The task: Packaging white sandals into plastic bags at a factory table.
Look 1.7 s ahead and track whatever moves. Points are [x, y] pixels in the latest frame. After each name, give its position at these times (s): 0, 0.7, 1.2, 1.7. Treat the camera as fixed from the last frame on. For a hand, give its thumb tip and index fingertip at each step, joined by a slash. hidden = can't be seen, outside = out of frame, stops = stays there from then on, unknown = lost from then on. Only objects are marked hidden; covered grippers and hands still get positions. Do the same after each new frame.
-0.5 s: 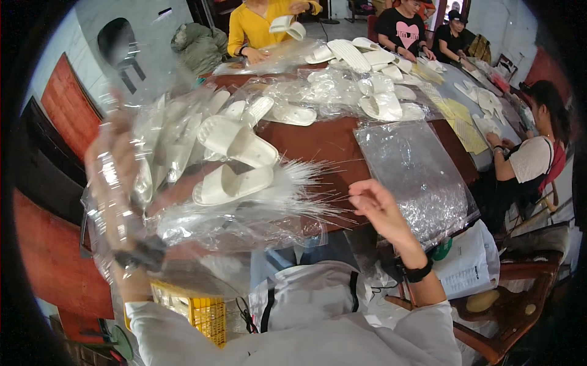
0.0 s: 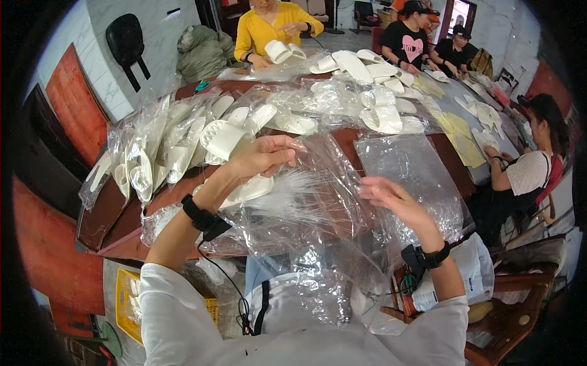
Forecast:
clear empty plastic bag: [316, 220] [378, 218] [414, 199] [415, 196]
left hand: [295, 154]/[302, 151] [314, 164]/[310, 168] [367, 153]/[364, 150] [372, 153]/[368, 147]
right hand: [375, 188]/[365, 182] [424, 195]/[424, 205] [450, 182]/[454, 179] [411, 170]/[422, 150]

